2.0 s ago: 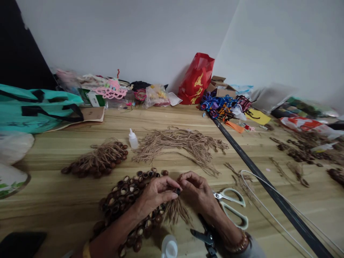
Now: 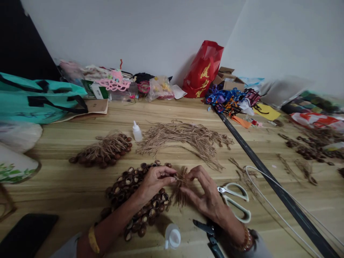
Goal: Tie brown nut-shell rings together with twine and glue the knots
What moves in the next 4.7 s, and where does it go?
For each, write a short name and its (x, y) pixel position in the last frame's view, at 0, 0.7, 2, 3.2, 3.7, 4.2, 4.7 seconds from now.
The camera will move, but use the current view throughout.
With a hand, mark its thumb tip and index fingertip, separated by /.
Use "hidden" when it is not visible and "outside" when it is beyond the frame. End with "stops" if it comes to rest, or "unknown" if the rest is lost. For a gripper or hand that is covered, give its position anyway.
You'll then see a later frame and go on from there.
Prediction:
left hand: (176, 180)/(177, 174) (174, 177)/(175, 172) (176, 180)/(177, 173) (178, 185)/(181, 176) (179, 186)/(183, 179) (180, 185)/(182, 179) (179, 184)/(179, 176)
right hand: (185, 189)/(186, 182) (171, 194)/(161, 192) (184, 189)/(181, 183) (179, 186)/(175, 181) (180, 187)/(174, 181) (179, 187)/(175, 184) (179, 185)/(180, 179)

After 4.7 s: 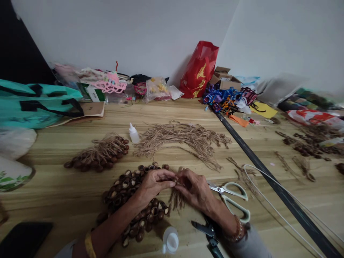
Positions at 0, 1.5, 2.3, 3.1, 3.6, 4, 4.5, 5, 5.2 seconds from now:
left hand: (176, 185)/(176, 178) (176, 184)/(176, 169) (176, 188)/(177, 173) (176, 189)/(179, 173) (178, 189)/(177, 176) stops
right hand: (177, 186)/(177, 181) (176, 189)/(176, 177) (177, 188)/(175, 180) (177, 189)/(171, 182) (176, 188)/(171, 182) (177, 186)/(175, 181) (178, 186)/(173, 179) (179, 186)/(174, 183) (179, 186)/(174, 182)

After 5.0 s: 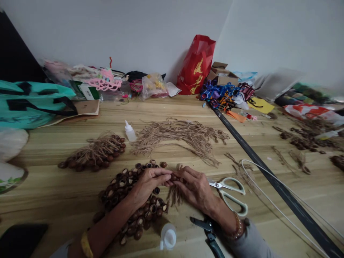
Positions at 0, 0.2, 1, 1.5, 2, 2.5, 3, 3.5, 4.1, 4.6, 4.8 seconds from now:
right hand: (176, 183)/(172, 180) (176, 183)/(172, 179) (176, 183)/(170, 179) (177, 182)/(170, 177) (178, 183)/(169, 177) (179, 177)/(179, 177) (176, 183)/(174, 179) (176, 183)/(175, 181) (177, 184)/(166, 173) (178, 180)/(174, 177) (179, 176)/(177, 173)

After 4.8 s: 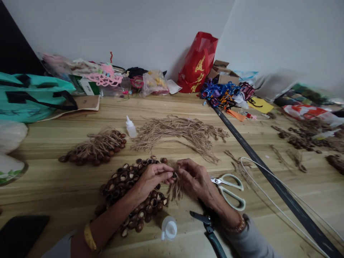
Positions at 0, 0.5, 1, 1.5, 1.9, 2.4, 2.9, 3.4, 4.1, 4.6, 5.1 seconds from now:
left hand: (174, 174)/(175, 173) (174, 173)/(174, 171) (173, 172)/(175, 171) (175, 178)/(174, 174) (176, 178)/(174, 175) (175, 178)/(172, 176) (175, 177)/(171, 175) (174, 176)/(172, 174) (169, 179)/(171, 177) stops
right hand: (180, 171)/(178, 168) (181, 168)/(179, 166) (180, 174)/(177, 167) (177, 177)/(175, 171) (177, 179)/(173, 173) (177, 178)/(172, 174) (177, 180)/(171, 175) (179, 184)/(171, 177) (177, 181)/(173, 174) (175, 179)/(173, 176) (179, 175)/(177, 171)

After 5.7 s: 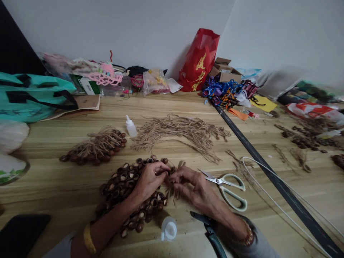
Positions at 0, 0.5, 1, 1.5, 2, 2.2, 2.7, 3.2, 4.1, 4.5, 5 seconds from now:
left hand: (169, 176)/(171, 172) (170, 173)/(170, 171) (170, 173)/(171, 171) (169, 175)/(171, 173) (172, 176)/(176, 172) (174, 180)/(177, 171) (173, 178)/(174, 172) (172, 175)/(173, 170) stops
right hand: (175, 185)/(171, 183) (172, 202)/(164, 200) (172, 202)/(167, 201) (174, 187)/(167, 185) (176, 182)/(172, 179) (177, 181)/(175, 179) (176, 182)/(174, 181) (179, 180)/(173, 176) (176, 178)/(171, 172) (178, 177)/(173, 168) (176, 179)/(169, 172)

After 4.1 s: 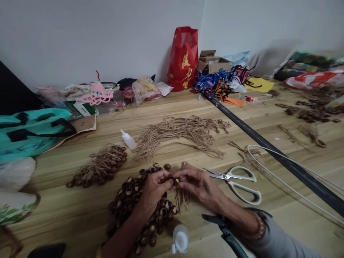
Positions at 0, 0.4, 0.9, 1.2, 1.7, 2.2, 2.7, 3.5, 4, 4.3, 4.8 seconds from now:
left hand: (177, 182)/(177, 180) (176, 181)/(177, 179) (177, 180)/(178, 178) (178, 181)/(180, 176) (174, 174)/(179, 178) (179, 180)/(180, 172) (177, 180)/(175, 170) (178, 181)/(176, 173) (178, 179)/(177, 172) (177, 175)/(179, 172) (180, 180)/(180, 174)

